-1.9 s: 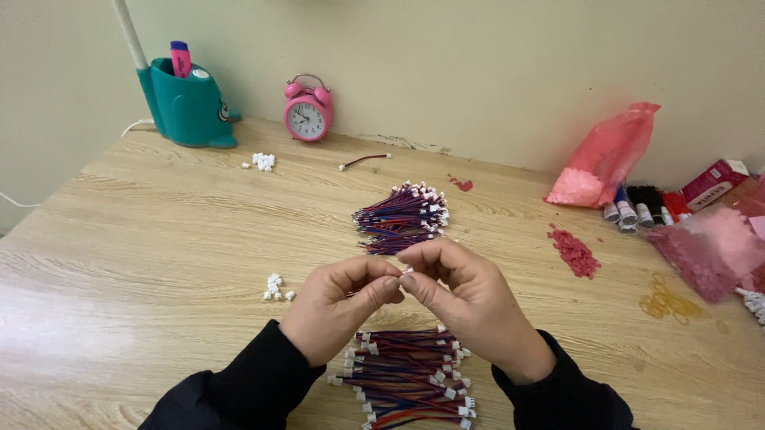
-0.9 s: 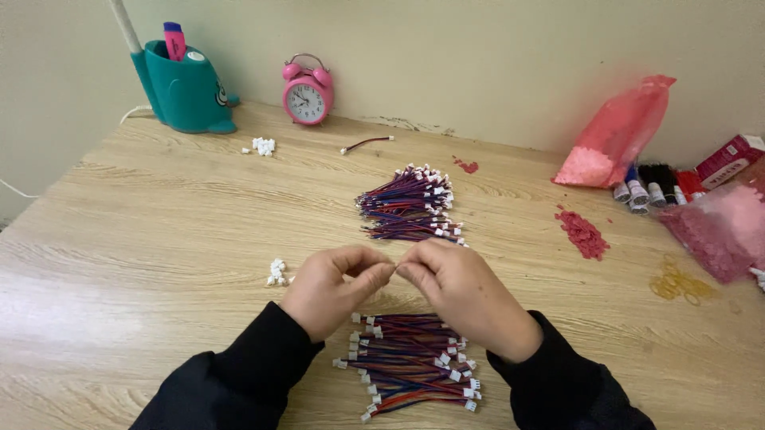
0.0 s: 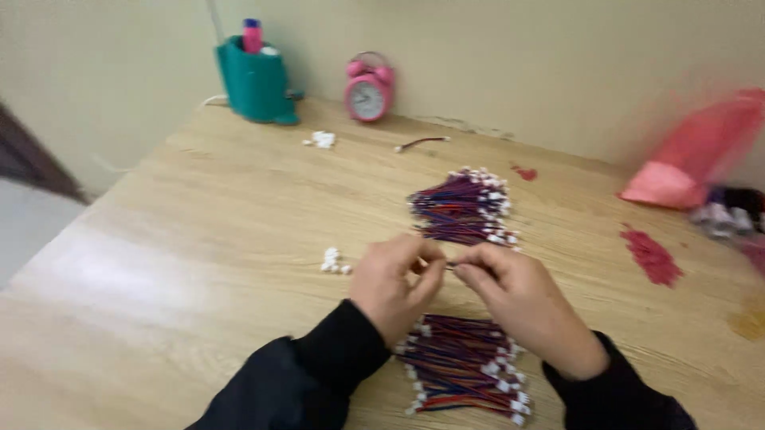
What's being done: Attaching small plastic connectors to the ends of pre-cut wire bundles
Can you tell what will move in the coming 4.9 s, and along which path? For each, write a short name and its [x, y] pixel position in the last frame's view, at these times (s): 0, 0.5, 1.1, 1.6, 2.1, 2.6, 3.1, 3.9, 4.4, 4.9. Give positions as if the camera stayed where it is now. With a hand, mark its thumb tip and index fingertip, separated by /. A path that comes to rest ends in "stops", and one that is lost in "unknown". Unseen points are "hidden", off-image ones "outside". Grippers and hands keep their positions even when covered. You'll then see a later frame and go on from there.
small white plastic connector: hidden hidden hidden [421, 254] [425, 259] [427, 260] [429, 262] [433, 265] [435, 262] [423, 254]
left hand: [438, 262]/[439, 268] [344, 268]/[343, 255] [409, 237]/[407, 216] [416, 251]/[425, 246] [418, 254]/[427, 253] [419, 255]/[430, 254] [420, 257]/[432, 257] [428, 260]/[432, 255] [430, 260]/[433, 255] [418, 249]/[425, 248]

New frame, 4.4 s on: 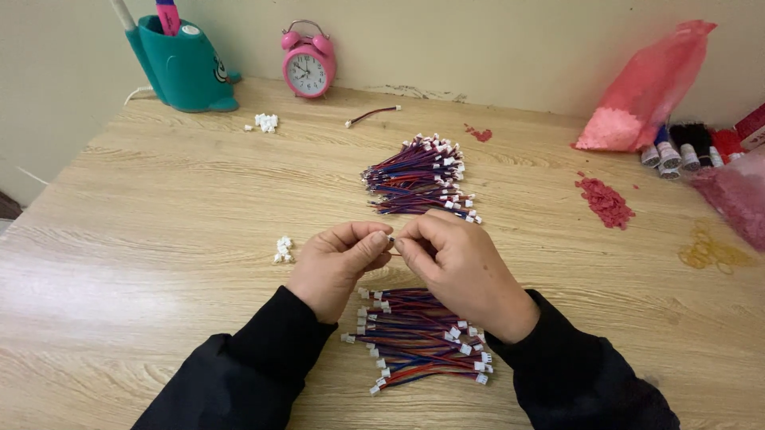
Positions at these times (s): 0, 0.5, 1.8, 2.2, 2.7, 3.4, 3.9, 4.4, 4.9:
red, blue and black wire bundle: [400, 245] [390, 239] [388, 238] [388, 238] [393, 238] [413, 270] [417, 274] [397, 292] [397, 292]
small white plastic connector: [390, 236] [377, 230] [377, 235] [378, 235] [379, 235] [373, 256] hidden hidden hidden
left hand: [384, 235]/[388, 230] [370, 226]/[379, 224] [372, 229]/[377, 222] [372, 228]/[377, 221] [374, 231]/[377, 222] [370, 253]/[381, 243] [413, 286]/[412, 281] [399, 263]/[405, 262] [368, 227]/[372, 210]
right hand: [399, 240]/[398, 249] [392, 241]/[386, 245] [399, 234]/[405, 245] [399, 234]/[405, 244] [397, 233]/[401, 244] [456, 197]/[450, 194] [451, 190]/[449, 192] [452, 189]/[458, 198] [452, 187]/[445, 179]

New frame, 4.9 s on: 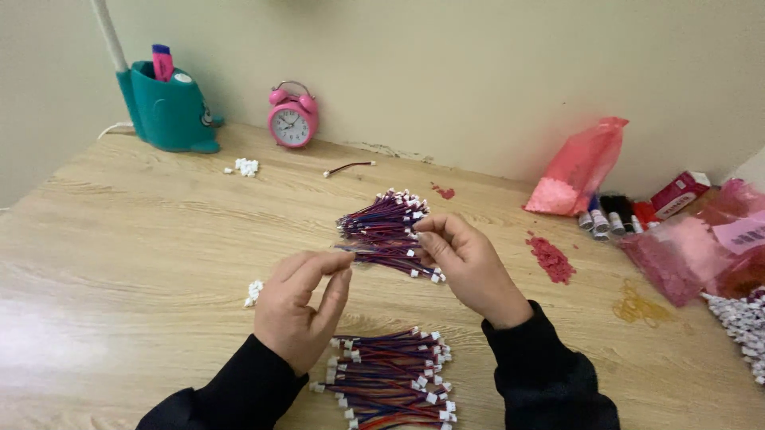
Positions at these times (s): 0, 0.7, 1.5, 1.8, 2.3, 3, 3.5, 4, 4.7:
red, blue and black wire bundle: [382, 247] [364, 280] [365, 282] [372, 273] [368, 272] [364, 271] [367, 281] [362, 285] [363, 291]
left hand: [348, 273]/[352, 258] [369, 286]/[376, 281] [353, 279]/[357, 281] [351, 272]/[353, 265] [351, 275]/[352, 272] [350, 274]/[352, 273] [355, 277]/[358, 271] [351, 273]/[355, 279] [261, 304]/[260, 295]
right hand: [423, 239]/[417, 232] [368, 280]/[365, 275] [375, 278]/[373, 289] [382, 272]/[379, 281] [378, 269]/[371, 278] [372, 272]/[364, 273] [371, 282]/[367, 284] [363, 283]/[362, 287] [362, 287]/[361, 288]

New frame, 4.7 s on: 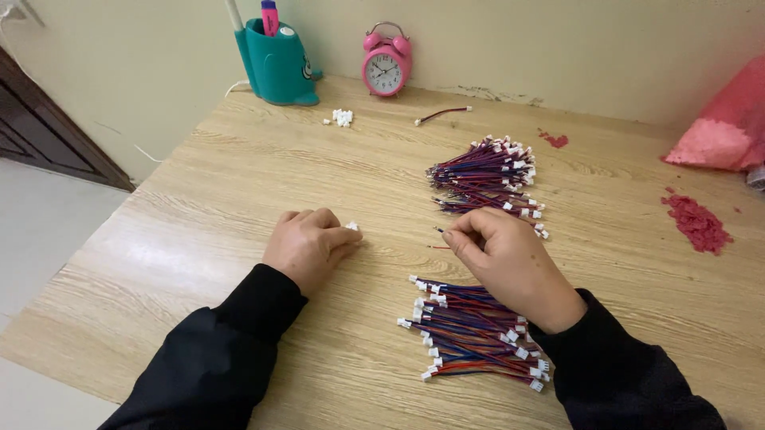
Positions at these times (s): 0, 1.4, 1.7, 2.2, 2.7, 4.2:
left hand: [354, 246]/[354, 238] [441, 232]/[445, 226] [442, 234]/[446, 231] [443, 234]/[444, 234] [441, 236]/[443, 237] [435, 232]/[441, 224]

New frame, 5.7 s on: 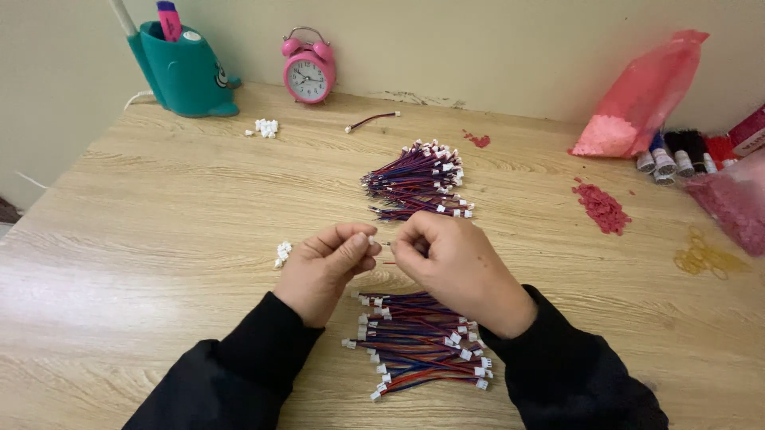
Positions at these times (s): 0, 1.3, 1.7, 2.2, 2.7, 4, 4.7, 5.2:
left hand: [363, 236]/[374, 230] [372, 245]/[380, 236] [372, 246]/[380, 238] [372, 245]/[380, 238] [372, 246]/[381, 239] stops

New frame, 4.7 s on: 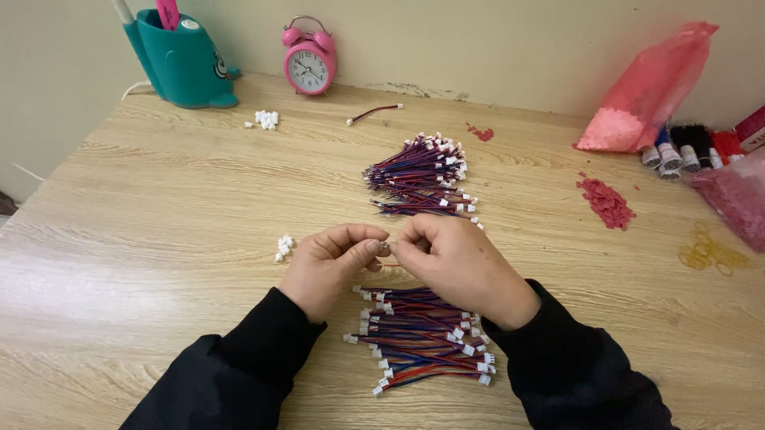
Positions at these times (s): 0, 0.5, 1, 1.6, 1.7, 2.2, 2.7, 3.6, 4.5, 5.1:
right hand: [393, 246]/[400, 256] [396, 247]/[403, 254] [398, 245]/[405, 251] [397, 245]/[405, 252] [394, 245]/[403, 252] [398, 236]/[395, 241] [398, 238]/[397, 242] [397, 240]/[397, 243] [392, 238]/[389, 238] [392, 239]/[394, 247]

